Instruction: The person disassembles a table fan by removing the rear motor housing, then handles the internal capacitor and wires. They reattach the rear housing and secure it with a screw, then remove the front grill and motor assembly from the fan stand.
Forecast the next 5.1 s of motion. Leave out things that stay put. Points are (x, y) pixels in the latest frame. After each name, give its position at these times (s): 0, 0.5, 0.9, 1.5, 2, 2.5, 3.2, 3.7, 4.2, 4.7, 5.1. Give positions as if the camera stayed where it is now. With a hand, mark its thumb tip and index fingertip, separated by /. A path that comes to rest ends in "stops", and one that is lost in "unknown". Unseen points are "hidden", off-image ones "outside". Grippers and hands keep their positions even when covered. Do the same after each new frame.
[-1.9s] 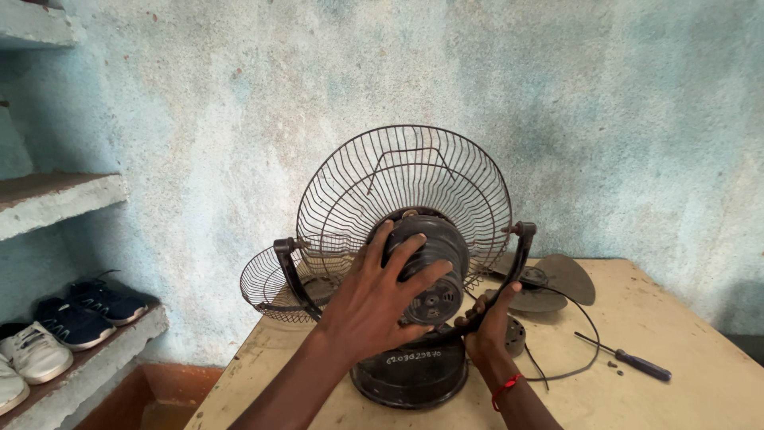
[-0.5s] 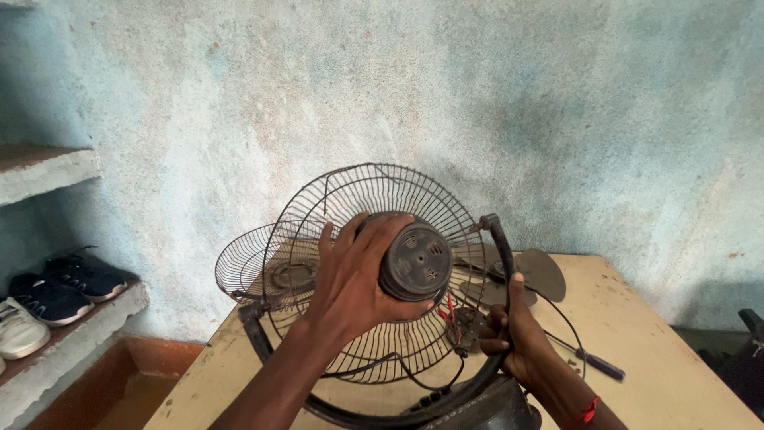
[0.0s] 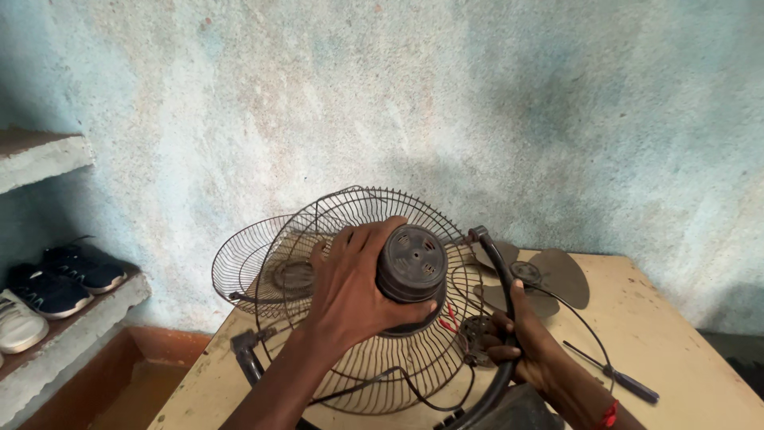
black table fan with wire grill and stand: (377, 305) (382, 341) (382, 351) (375, 349) (373, 326) (370, 304) (368, 305) (367, 299) (370, 306) stops
black plastic motor housing: (408, 272) (388, 298) (391, 309) (389, 310) (390, 305) (387, 295) (388, 302) (388, 297) (394, 308) stops
left hand: (426, 315)/(399, 223) (414, 319)/(367, 257) (414, 330)/(370, 268) (413, 335)/(369, 268) (407, 332)/(373, 269) (396, 306)/(392, 269) (399, 311)/(389, 273) (388, 292)/(391, 279) (405, 322)/(389, 275) (411, 334)/(389, 273) (409, 337)/(389, 273)
right hand: (519, 278)/(514, 327) (497, 282)/(508, 324) (491, 286)/(500, 321) (419, 267)/(434, 282) (394, 286)/(389, 273) (404, 296)/(399, 278) (416, 315)/(413, 298) (413, 318)/(412, 302) (416, 331)/(406, 292) (409, 328)/(403, 291) (436, 293)/(431, 293)

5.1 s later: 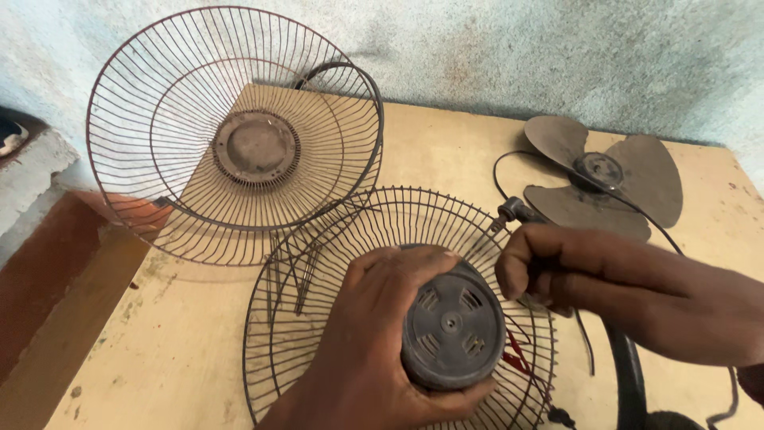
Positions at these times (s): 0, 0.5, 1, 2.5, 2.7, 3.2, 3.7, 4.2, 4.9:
right hand: (531, 288)/(517, 282) (500, 328)/(501, 310) (501, 312)/(450, 283) (479, 352)/(467, 321) (486, 347)/(465, 319) (483, 344)/(458, 319) (474, 343)/(462, 319) (449, 350)/(454, 324) (461, 372)/(476, 314)

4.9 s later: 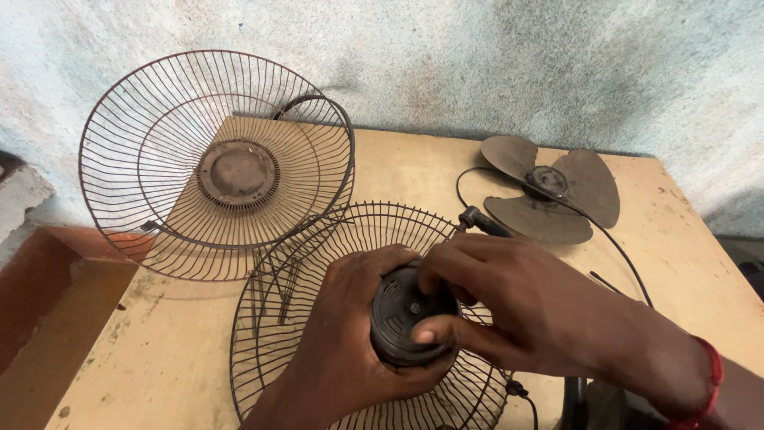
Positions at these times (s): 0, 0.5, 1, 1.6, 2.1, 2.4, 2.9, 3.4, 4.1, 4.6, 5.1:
black table fan with wire grill and stand: (375, 334) (378, 338) (386, 348) (392, 360) (391, 367) (391, 373) (389, 371) (390, 375) (386, 376) stops
black plastic motor housing: (409, 317) (409, 318) (412, 328) (418, 333) (418, 337) stops
right hand: (421, 341)/(435, 298) (422, 329)/(419, 296) (409, 323)/(420, 290) (381, 307)/(425, 297) (418, 322)/(414, 304) (413, 322)/(395, 293) (422, 288)/(420, 274) (411, 315)/(415, 296) (399, 300)/(438, 298) (414, 311)/(423, 293) (420, 295)/(404, 264)

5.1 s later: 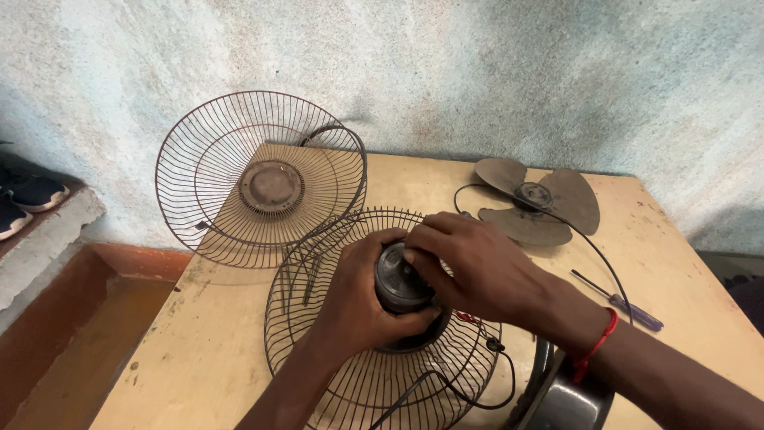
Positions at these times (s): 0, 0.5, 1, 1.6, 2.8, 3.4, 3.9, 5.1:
black table fan with wire grill and stand: (388, 319) (386, 317) (389, 323) (395, 348) (411, 327) (449, 291) (449, 248) outside
black plastic motor housing: (407, 288) (406, 286) (408, 288) (405, 299) (432, 278) (503, 252) (528, 243) (611, 302)
left hand: (430, 314)/(403, 235) (432, 313)/(403, 236) (432, 316)/(401, 237) (279, 286)/(265, 266) (281, 306)/(295, 317) (257, 272)/(287, 242) (228, 216)/(283, 181) (402, 427)/(453, 382)
right hand: (414, 262)/(402, 242) (411, 282)/(414, 265) (416, 278)/(417, 262) (465, 311)/(479, 314) (550, 295)/(554, 289) (576, 259)/(579, 226) (511, 230)/(495, 223) (681, 248)/(580, 236)

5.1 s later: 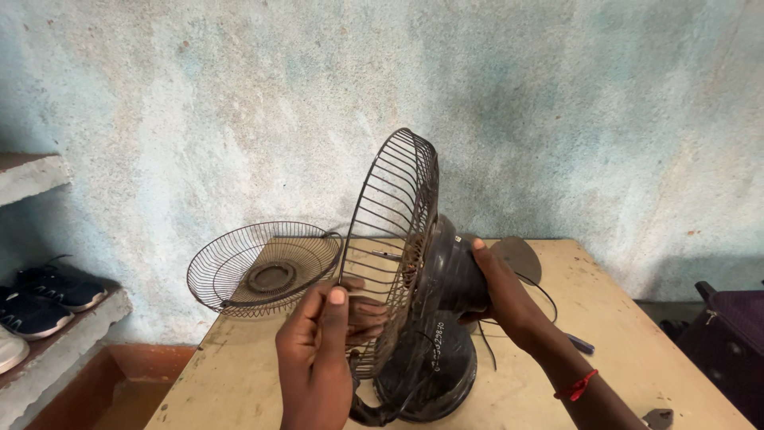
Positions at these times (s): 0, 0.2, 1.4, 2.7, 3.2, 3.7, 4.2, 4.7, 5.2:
black table fan with wire grill and stand: (400, 281) (406, 280) (411, 272) (436, 278) (436, 278) (413, 279) (401, 279) (393, 289) (407, 290)
black plastic motor housing: (457, 271) (465, 272) (479, 303) (527, 324) (512, 293) (500, 286) (503, 287) (494, 291) (475, 285)
left hand: (333, 287)/(363, 291) (341, 288)/(375, 305) (383, 241)/(391, 252) (322, 230)/(338, 236) (384, 246)/(406, 249) (400, 288)/(412, 244) (389, 264)/(390, 253) (391, 281)/(401, 281) (391, 299)/(388, 289)
right hand: (480, 238)/(461, 252) (489, 244)/(456, 260) (511, 293)/(477, 293) (571, 317)/(541, 309) (559, 277)/(519, 273) (541, 266)/(505, 264) (547, 269)/(511, 271) (536, 268)/(502, 268) (517, 260)/(482, 260)

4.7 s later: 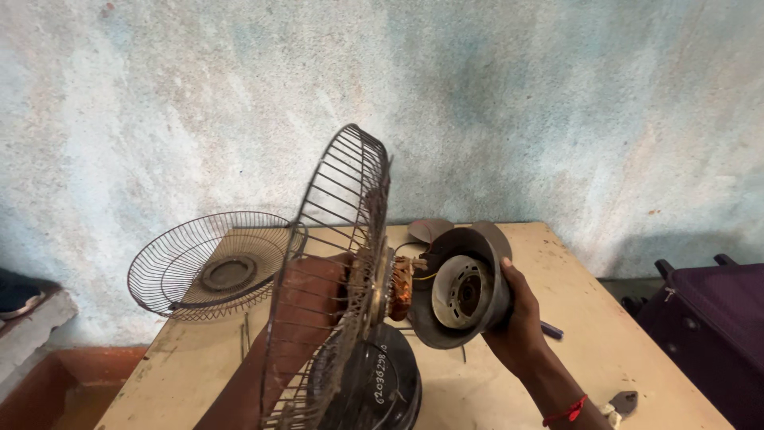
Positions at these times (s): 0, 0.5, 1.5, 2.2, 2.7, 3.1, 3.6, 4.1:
black table fan with wire grill and stand: (352, 293) (369, 293) (366, 279) (366, 285) (361, 282) (358, 284) stops
black plastic motor housing: (463, 289) (442, 284) (423, 281) (427, 284) (434, 283) (454, 286) (461, 343) (455, 351)
left hand: (350, 284)/(361, 284) (351, 304)/(348, 293) (362, 308)/(364, 264) (374, 317)/(373, 243) (366, 310)/(372, 243) (361, 314)/(369, 239) (357, 314)/(360, 244) (354, 313)/(363, 241)
right hand: (508, 261)/(472, 262) (487, 254)/(450, 254) (444, 264)/(435, 248) (419, 332)/(439, 246) (432, 324)/(443, 252) (450, 323)/(465, 260) (463, 385)/(482, 323) (458, 393)/(468, 311)

